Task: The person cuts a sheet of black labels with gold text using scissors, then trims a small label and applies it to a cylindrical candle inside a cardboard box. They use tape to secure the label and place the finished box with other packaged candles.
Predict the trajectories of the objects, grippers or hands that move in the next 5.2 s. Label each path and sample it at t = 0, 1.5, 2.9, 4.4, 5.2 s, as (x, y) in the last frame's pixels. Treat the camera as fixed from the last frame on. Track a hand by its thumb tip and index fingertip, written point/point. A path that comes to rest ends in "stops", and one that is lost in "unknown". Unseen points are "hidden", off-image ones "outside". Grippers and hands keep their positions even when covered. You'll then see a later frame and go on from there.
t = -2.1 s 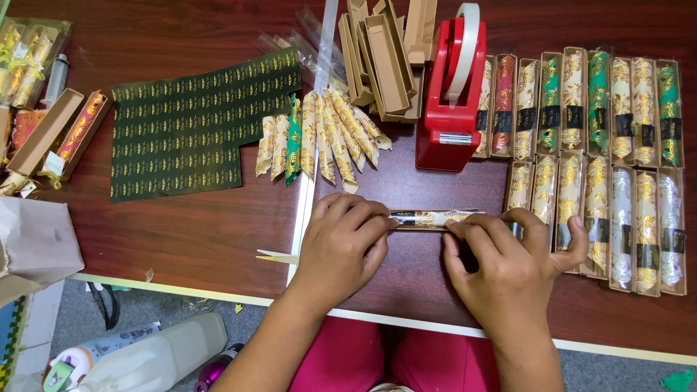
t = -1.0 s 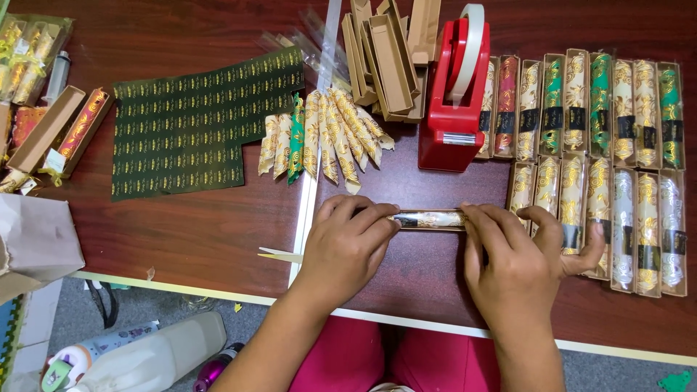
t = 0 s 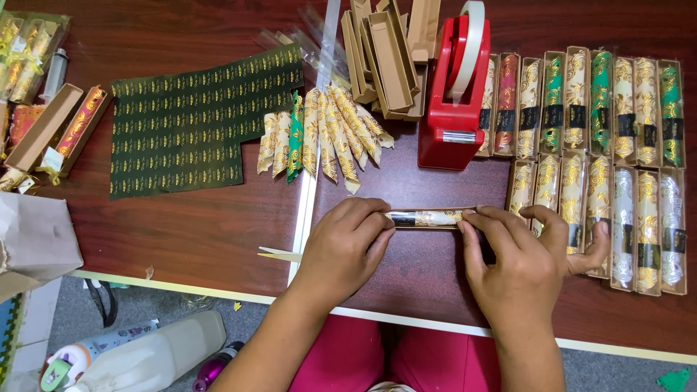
cardboard box with gold-patterned candle: (423, 219) (424, 218) (489, 214) stops
cardboard box with gold-patterned candle: (518, 208) (518, 208) (532, 224) stops
left hand: (393, 227)/(386, 225) (390, 230)/(386, 231) (515, 277)/(505, 240) (524, 297)/(529, 248) (526, 276)/(525, 246)
right hand: (465, 217)/(470, 221) (548, 253)/(558, 237) (519, 268)/(529, 248) (553, 268)/(542, 252) (540, 267)/(542, 257)

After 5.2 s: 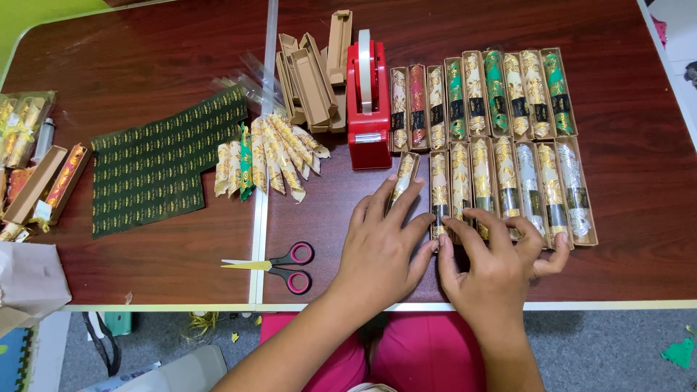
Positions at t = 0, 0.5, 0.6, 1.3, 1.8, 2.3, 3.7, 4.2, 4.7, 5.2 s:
left hand: (435, 244)/(432, 218) (429, 236)/(430, 216) (429, 236)/(431, 216) (424, 221)/(441, 188) (428, 223)/(443, 193) (433, 221)/(440, 196) (428, 208)/(437, 181) (435, 189)/(430, 192) (441, 182)/(433, 190) (437, 181)/(433, 188)
right hand: (449, 236)/(450, 227) (443, 234)/(449, 220) (444, 234)/(447, 218) (444, 234)/(443, 221) (443, 234)/(444, 220) (441, 233)/(443, 224) (437, 237)/(442, 222) stops

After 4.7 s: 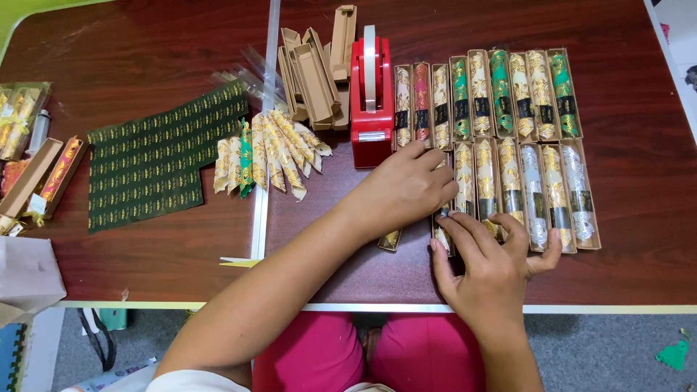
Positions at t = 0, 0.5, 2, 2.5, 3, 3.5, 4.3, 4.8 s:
left hand: (444, 184)/(437, 192) (441, 183)/(437, 190) (441, 176)/(435, 184) (443, 184)/(439, 189) (448, 184)/(438, 187) (447, 184)/(447, 185) (443, 177)/(442, 186) (429, 201)/(430, 200)

